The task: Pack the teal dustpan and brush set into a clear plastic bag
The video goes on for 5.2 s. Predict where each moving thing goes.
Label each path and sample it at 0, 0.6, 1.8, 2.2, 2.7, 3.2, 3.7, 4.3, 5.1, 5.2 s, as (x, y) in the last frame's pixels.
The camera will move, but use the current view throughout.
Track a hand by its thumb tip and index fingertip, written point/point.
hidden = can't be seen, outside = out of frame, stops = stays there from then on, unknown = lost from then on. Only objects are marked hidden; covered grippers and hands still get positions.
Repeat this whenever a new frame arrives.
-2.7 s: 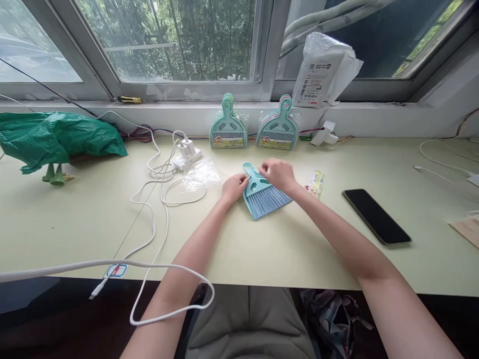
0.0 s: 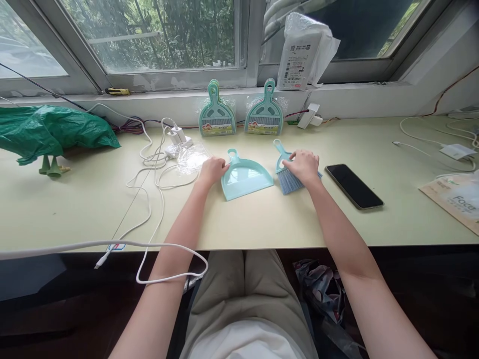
teal dustpan: (245, 177) (270, 178) (268, 178) (267, 177) (254, 171) (246, 165) (249, 163) stops
teal hand brush with blue bristles: (290, 172) (270, 176) (268, 179) (269, 178) (255, 171) (247, 166) (250, 164) stops
colorful paper label card: (297, 158) (297, 158) (297, 158) (297, 158) (289, 159) (292, 159) (292, 159) (286, 165) (277, 187) (274, 189)
left hand: (228, 165)/(224, 173) (257, 179)/(255, 183) (240, 172)/(248, 171) (240, 172)/(248, 171) (230, 157)/(238, 157) (231, 154)/(229, 140) (245, 167)/(241, 151) (241, 168)/(236, 152) stops
right hand: (284, 161)/(288, 161) (263, 171)/(264, 170) (258, 174)/(261, 173) (258, 174)/(260, 174) (282, 162)/(281, 155) (257, 172)/(255, 161) (262, 167)/(261, 158) (295, 160)/(297, 159) (285, 175)/(287, 173) (281, 175)/(282, 174)

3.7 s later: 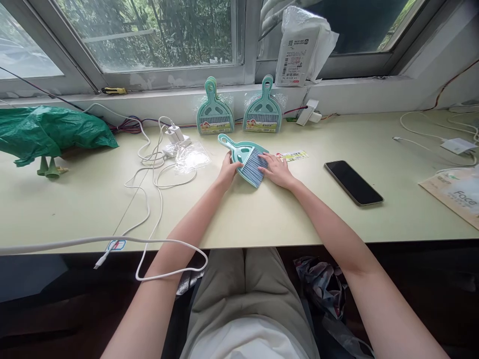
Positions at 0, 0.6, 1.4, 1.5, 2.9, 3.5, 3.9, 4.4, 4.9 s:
teal dustpan: (248, 162) (246, 159) (245, 159) (246, 159) (247, 158) (247, 154) (248, 155) (248, 154) (256, 153)
teal hand brush with blue bristles: (249, 163) (246, 160) (245, 161) (246, 161) (247, 160) (247, 155) (248, 156) (248, 155) (256, 154)
colorful paper label card: (292, 157) (285, 162) (276, 185) (273, 187) (251, 170) (251, 164) (252, 164) (252, 162) (259, 159)
left hand: (244, 165)/(239, 149) (239, 166)/(234, 150) (236, 163)/(235, 149) (237, 164)/(236, 149) (241, 168)/(240, 153) (240, 163)/(236, 148) (240, 163)/(238, 150) (235, 154)/(237, 151) (201, 158)/(200, 141)
right hand: (261, 165)/(259, 155) (294, 157)/(296, 156) (283, 173)/(286, 170) (279, 173)/(281, 171) (266, 164)/(268, 154) (254, 162)/(255, 160) (253, 164)/(253, 162) (253, 163)/(255, 161) (259, 161)/(263, 158)

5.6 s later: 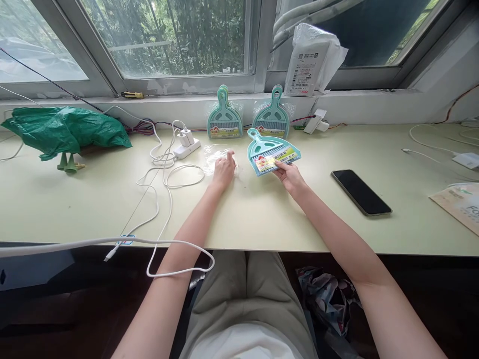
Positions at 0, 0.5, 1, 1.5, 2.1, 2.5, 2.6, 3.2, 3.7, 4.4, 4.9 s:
teal dustpan: (271, 153) (268, 160) (263, 166) (264, 163) (261, 160) (258, 157) (258, 156) (259, 155) (264, 151) stops
teal hand brush with blue bristles: (271, 154) (268, 161) (263, 167) (264, 164) (261, 161) (258, 158) (258, 157) (259, 156) (264, 152) stops
colorful paper label card: (275, 159) (274, 163) (270, 169) (270, 167) (266, 165) (264, 164) (263, 164) (264, 162) (269, 161) stops
clear plastic bag: (219, 161) (226, 160) (223, 155) (228, 143) (238, 135) (231, 128) (231, 128) (243, 137) (250, 135) stops
left hand: (235, 167)/(237, 154) (236, 175)/(246, 171) (219, 168)/(229, 165) (220, 164)/(228, 150) (235, 156)/(237, 141) (218, 143)/(214, 140) (228, 145)/(220, 139) (248, 159)/(247, 150) (256, 161)/(259, 157) (254, 167)/(250, 151) (250, 167)/(245, 149)
right hand: (276, 162)/(278, 159) (274, 165)/(275, 160) (272, 170)/(270, 166) (271, 168)/(271, 164) (265, 167)/(267, 164) (263, 165)/(265, 163) (262, 166)/(264, 163) (263, 165)/(267, 162) (266, 162)/(271, 160) stops

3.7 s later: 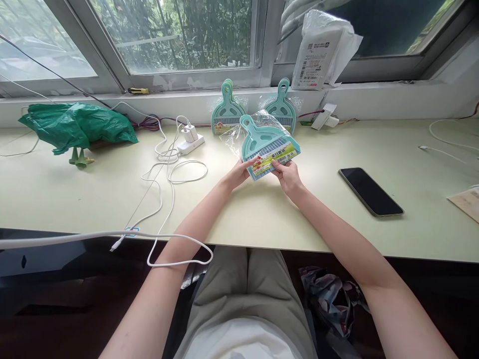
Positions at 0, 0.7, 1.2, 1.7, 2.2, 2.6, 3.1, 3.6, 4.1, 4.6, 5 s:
left hand: (259, 158)/(262, 153) (257, 163)/(254, 147) (253, 164)/(249, 145) (260, 160)/(260, 148) (254, 161)/(252, 162) (250, 162)/(255, 157) (251, 160)/(256, 156) (258, 161)/(256, 155) (258, 159)/(254, 161) (252, 153)/(250, 157) (254, 161)/(254, 157)

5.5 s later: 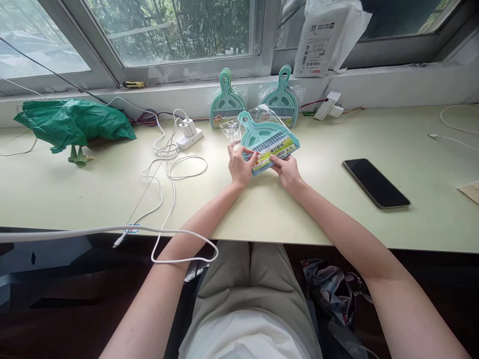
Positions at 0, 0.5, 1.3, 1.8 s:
teal dustpan: (269, 144) (268, 144) (279, 133) (280, 131)
teal hand brush with blue bristles: (269, 145) (268, 145) (279, 134) (280, 132)
colorful paper label card: (272, 154) (272, 153) (282, 145) (283, 144)
clear plastic bag: (256, 124) (256, 122) (265, 114) (268, 119)
left hand: (255, 153)/(251, 154) (254, 152)/(251, 153) (255, 142)/(244, 138) (269, 151)/(271, 148)
right hand: (270, 155)/(274, 152) (269, 154)/(274, 152) (279, 147)/(286, 145) (280, 147)/(285, 145)

